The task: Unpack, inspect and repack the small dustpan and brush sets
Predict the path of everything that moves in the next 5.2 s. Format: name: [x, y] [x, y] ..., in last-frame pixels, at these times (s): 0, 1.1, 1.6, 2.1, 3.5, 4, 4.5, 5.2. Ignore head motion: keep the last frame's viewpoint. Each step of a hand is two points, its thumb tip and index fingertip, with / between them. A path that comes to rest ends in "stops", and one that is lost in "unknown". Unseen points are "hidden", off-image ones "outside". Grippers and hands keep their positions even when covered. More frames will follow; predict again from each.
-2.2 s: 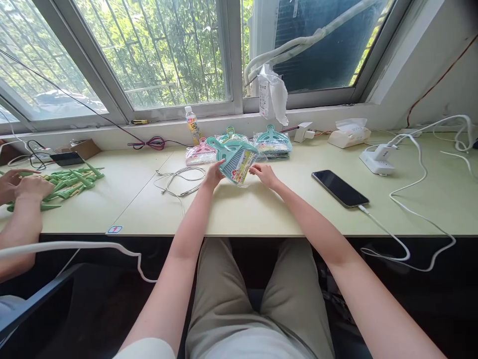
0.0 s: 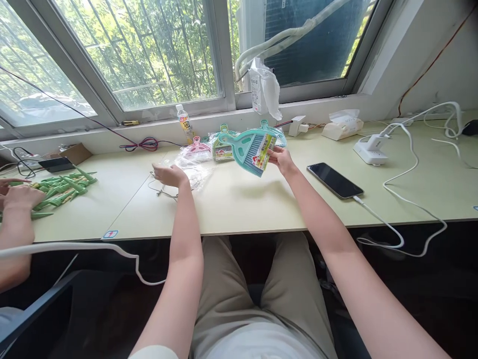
teal dustpan: [249, 149] [243, 166] [242, 173] [250, 174] [244, 177] [255, 174] [258, 176] [262, 175]
teal hand brush: [251, 151] [244, 168] [243, 175] [250, 175] [280, 173] [263, 178] stops
colorful paper label: [264, 152] [303, 161] stops
left hand: [172, 165]/[158, 160] [231, 155]/[232, 165] [233, 158]/[236, 162] [240, 159]/[246, 160] [228, 174]/[228, 178] [231, 168]/[237, 157] [238, 172]/[247, 169] [238, 175]/[246, 173]
right hand: [262, 147]/[266, 148] [310, 158]/[311, 157] [244, 161]/[244, 160] [245, 160]/[250, 163] [272, 164]/[278, 165] [256, 169]/[258, 169] [252, 170]/[252, 171] [253, 174]/[252, 172]

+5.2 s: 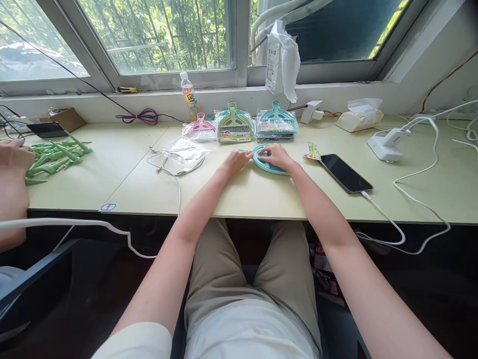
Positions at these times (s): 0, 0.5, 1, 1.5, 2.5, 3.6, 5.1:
teal dustpan: [267, 161] [258, 152] [254, 150] [249, 140] [247, 133] [257, 132] [258, 137]
teal hand brush: [271, 163] [260, 154] [256, 151] [252, 142] [250, 133] [260, 132] [261, 137]
colorful paper label: [312, 152] [312, 152] [311, 148] [282, 124] [262, 138] [272, 132] [271, 136]
clear plastic bag: [185, 155] [185, 155] [185, 155] [185, 155] [185, 155] [185, 155] [207, 129]
left hand: [242, 158]/[250, 158] [257, 142]/[258, 139] [247, 148]/[246, 144] [254, 147]/[244, 136] [254, 147]/[243, 132] [218, 127]/[214, 124] [218, 138]/[221, 129]
right hand: [257, 159]/[257, 157] [253, 141]/[255, 141] [307, 146]/[314, 144] [275, 123]/[275, 126] [259, 133]/[270, 124] [268, 133]/[273, 132] [267, 136]/[274, 136]

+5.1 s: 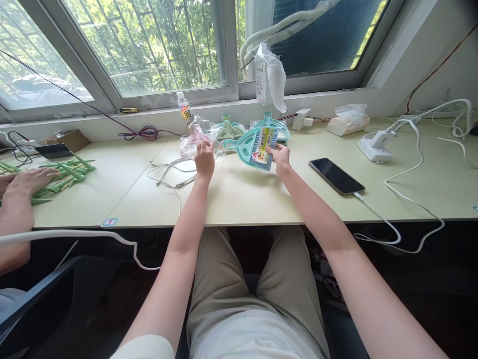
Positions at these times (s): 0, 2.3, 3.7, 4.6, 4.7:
teal dustpan: [253, 147] [244, 149] [254, 141] [253, 139] [251, 138]
clear plastic bag: [203, 143] [235, 145] [255, 138] [254, 135] [253, 134]
left hand: [215, 149]/[217, 141] [207, 135]/[201, 137] [256, 158]/[246, 150] [252, 156]/[242, 143] [254, 158]/[242, 143]

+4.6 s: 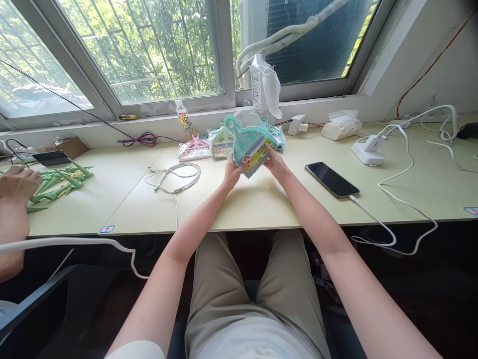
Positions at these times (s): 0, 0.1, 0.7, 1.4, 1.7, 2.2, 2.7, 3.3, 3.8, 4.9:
teal dustpan: [249, 145] [248, 144] [248, 144] [251, 143] [244, 144] [238, 149] [242, 157] [247, 153] [248, 152] [243, 151]
teal hand brush: [251, 149] [250, 148] [249, 148] [253, 146] [245, 148] [239, 150] [243, 160] [247, 156] [248, 155] [243, 155]
colorful paper label: [257, 157] [256, 155] [255, 155] [256, 152] [250, 153] [240, 152] [243, 166] [248, 161] [248, 161] [243, 161]
clear plastic bag: [250, 142] [250, 141] [250, 143] [256, 144] [248, 145] [239, 148] [243, 159] [248, 155] [249, 154] [243, 153]
left hand: [249, 162]/[240, 149] [251, 163]/[240, 149] [246, 153]/[241, 150] [252, 160]/[248, 155] [245, 160]/[242, 156] [230, 160]/[232, 156] [236, 172]/[237, 166] [240, 171]/[240, 158] [233, 164]/[226, 148] [229, 163]/[220, 154]
right hand: [262, 143]/[264, 146] [258, 147]/[265, 146] [257, 150]/[265, 148] [260, 149]/[266, 143] [260, 149]/[259, 148] [258, 152]/[257, 150] [250, 164]/[254, 164] [256, 159]/[259, 157] [256, 160]/[260, 156] [252, 162]/[256, 156]

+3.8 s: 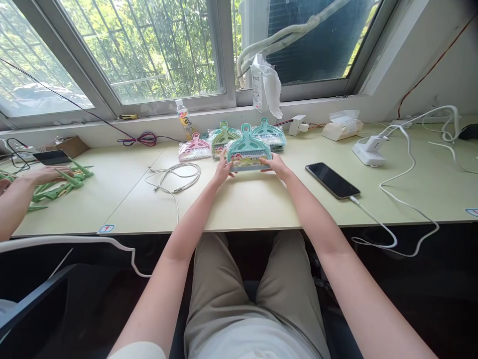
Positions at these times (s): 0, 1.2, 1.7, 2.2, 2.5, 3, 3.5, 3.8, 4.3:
teal dustpan: [248, 152] [243, 151] [317, 139] [318, 147] [321, 151] stops
teal hand brush: [248, 155] [243, 154] [317, 141] [318, 148] [322, 153] stops
colorful paper label: [248, 161] [243, 161] [315, 147] [317, 152] [321, 156] stops
clear plastic bag: [249, 154] [243, 153] [321, 138] [321, 147] [323, 151] stops
teal dustpan: [267, 134] [267, 134] [267, 134] [267, 134] [267, 134] [267, 134] [254, 133] [244, 126] [221, 158]
teal hand brush: [267, 137] [267, 137] [267, 137] [267, 137] [267, 137] [267, 137] [260, 137] [254, 132] [228, 162]
colorful paper label: [270, 141] [270, 141] [270, 141] [270, 141] [270, 141] [270, 141] [258, 140] [252, 138] [228, 172]
clear plastic bag: [269, 137] [269, 137] [269, 137] [269, 137] [269, 137] [269, 137] [258, 136] [251, 130] [226, 161]
left hand: [233, 163]/[227, 148] [229, 163]/[220, 154] [230, 160]/[229, 157] [231, 169]/[234, 165] [230, 171]/[236, 168] [232, 172]/[239, 170] [233, 171]/[239, 170] [223, 152]/[231, 154] [221, 157]/[218, 151]
right hand: [256, 160]/[261, 156] [252, 162]/[257, 156] [322, 139]/[329, 133] [336, 152]/[356, 138] [302, 147]/[305, 140] [282, 142]/[283, 141] [272, 144]/[272, 140] [267, 145]/[270, 142] [234, 168]/[232, 168]

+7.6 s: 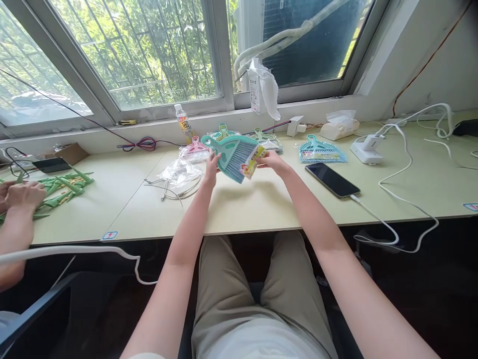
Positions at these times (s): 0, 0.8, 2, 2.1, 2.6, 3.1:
teal dustpan: [235, 156] [237, 164] [248, 175] [249, 174] [246, 175] hidden
teal hand brush: [237, 159] [238, 167] [249, 178] [250, 178] [248, 177] [265, 160]
colorful paper label: [253, 162] [283, 168] [282, 167] [282, 167] [282, 167] hidden
left hand: [222, 153]/[221, 150] [223, 153]/[226, 153] [236, 158]/[236, 162] [238, 158]/[237, 161] [240, 159]/[239, 158] unknown
right hand: [250, 161]/[255, 157] [285, 160]/[281, 151] [243, 165]/[244, 164] [245, 165]/[245, 164] [240, 165]/[244, 164] [256, 147]/[259, 151]

